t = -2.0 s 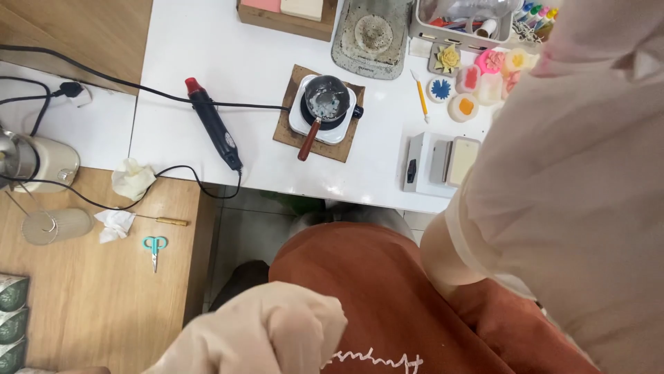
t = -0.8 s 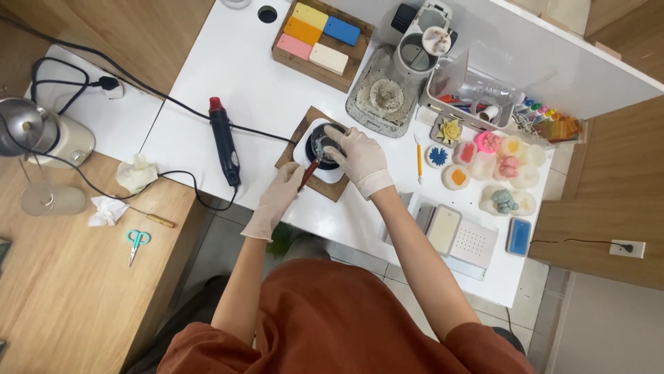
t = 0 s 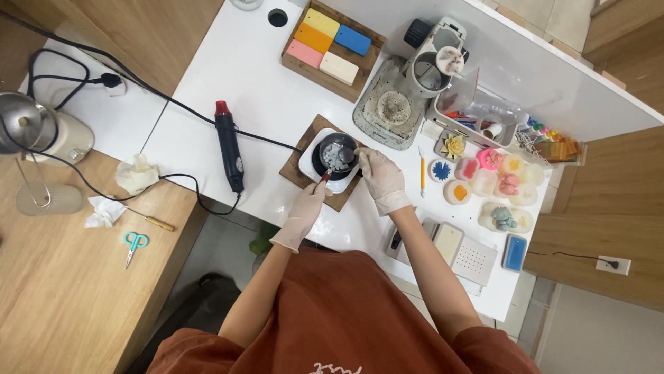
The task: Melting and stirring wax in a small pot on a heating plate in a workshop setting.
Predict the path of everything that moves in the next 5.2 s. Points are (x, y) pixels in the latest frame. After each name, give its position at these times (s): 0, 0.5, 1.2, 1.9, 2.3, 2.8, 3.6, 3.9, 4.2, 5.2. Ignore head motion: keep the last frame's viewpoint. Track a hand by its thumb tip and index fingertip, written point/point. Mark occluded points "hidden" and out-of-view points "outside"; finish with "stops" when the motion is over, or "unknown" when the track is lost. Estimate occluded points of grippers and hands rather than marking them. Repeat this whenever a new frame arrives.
small metal pot with wooden handle: (337, 154) (343, 150) (349, 148) (349, 149) (352, 150) (350, 156) (349, 155) (349, 152) (347, 155) (350, 158)
left hand: (323, 186)/(329, 196) (329, 177)/(334, 188) (332, 170)/(336, 183) (332, 172)/(336, 183) (333, 174)/(336, 185) (339, 179)/(333, 185) (337, 177)/(331, 175) (336, 176)/(331, 173) (334, 177)/(329, 174) (336, 179)/(333, 178)
right hand: (359, 159)/(357, 156) (360, 155)/(358, 148) (358, 156)/(358, 149) (361, 152)/(360, 146) (377, 160)/(374, 155) (361, 156)/(373, 159) (355, 156)/(360, 158) (356, 157)/(365, 155) (356, 149)/(368, 155) (360, 149)/(370, 153)

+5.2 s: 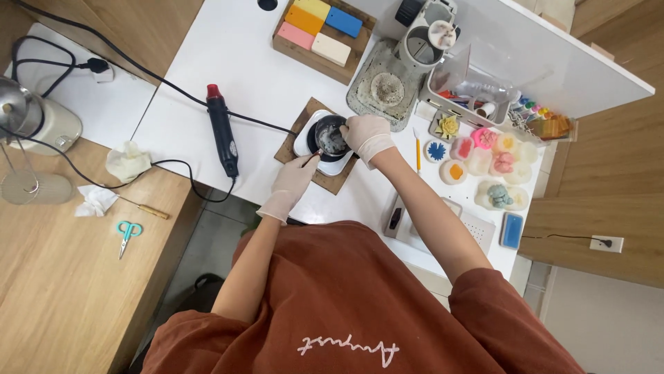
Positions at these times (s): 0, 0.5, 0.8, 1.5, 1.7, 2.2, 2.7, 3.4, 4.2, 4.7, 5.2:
right hand: (342, 128)/(352, 133) (339, 131)/(348, 137) (337, 133)/(347, 137) (339, 139)/(347, 143) (337, 140)/(345, 143) (344, 136)/(353, 140) (342, 137)/(350, 139) (344, 141)/(350, 143) stops

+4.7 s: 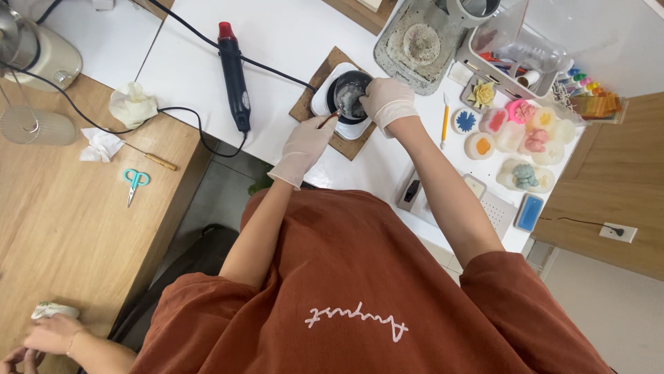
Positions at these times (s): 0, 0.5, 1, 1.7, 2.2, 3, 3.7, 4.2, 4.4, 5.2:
right hand: (364, 101)/(372, 103) (364, 101)/(372, 104) (363, 101)/(370, 103) (366, 101)/(374, 102) (364, 89)/(373, 93) (361, 97)/(369, 99) (360, 96)/(367, 99) (354, 93)/(362, 97) (353, 97)/(359, 98) (359, 81)/(360, 96)

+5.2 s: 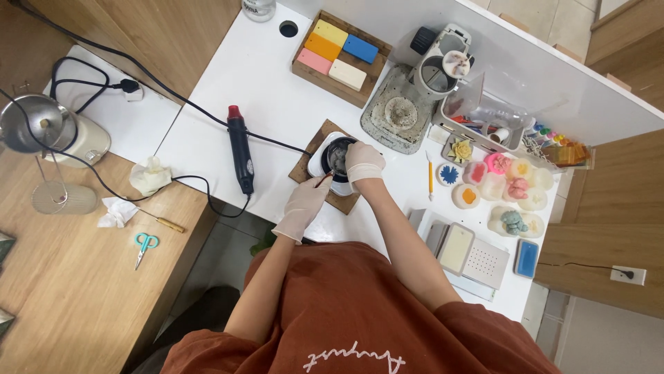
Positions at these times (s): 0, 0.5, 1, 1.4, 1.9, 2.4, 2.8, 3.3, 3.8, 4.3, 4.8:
right hand: (353, 144)/(356, 156) (351, 146)/(355, 156) (345, 146)/(349, 157) stops

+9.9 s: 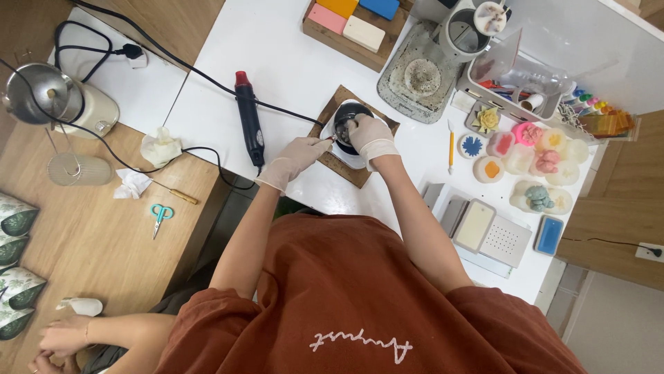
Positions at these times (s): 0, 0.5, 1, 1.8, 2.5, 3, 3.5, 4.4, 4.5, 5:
right hand: (350, 120)/(357, 124) (352, 114)/(359, 118) (359, 127)/(364, 125) (360, 135)/(360, 137) (364, 135)/(360, 136) (360, 137)/(359, 135) (364, 129)/(367, 118) (365, 118)/(365, 113) (363, 120)/(364, 117) (362, 123)/(364, 123)

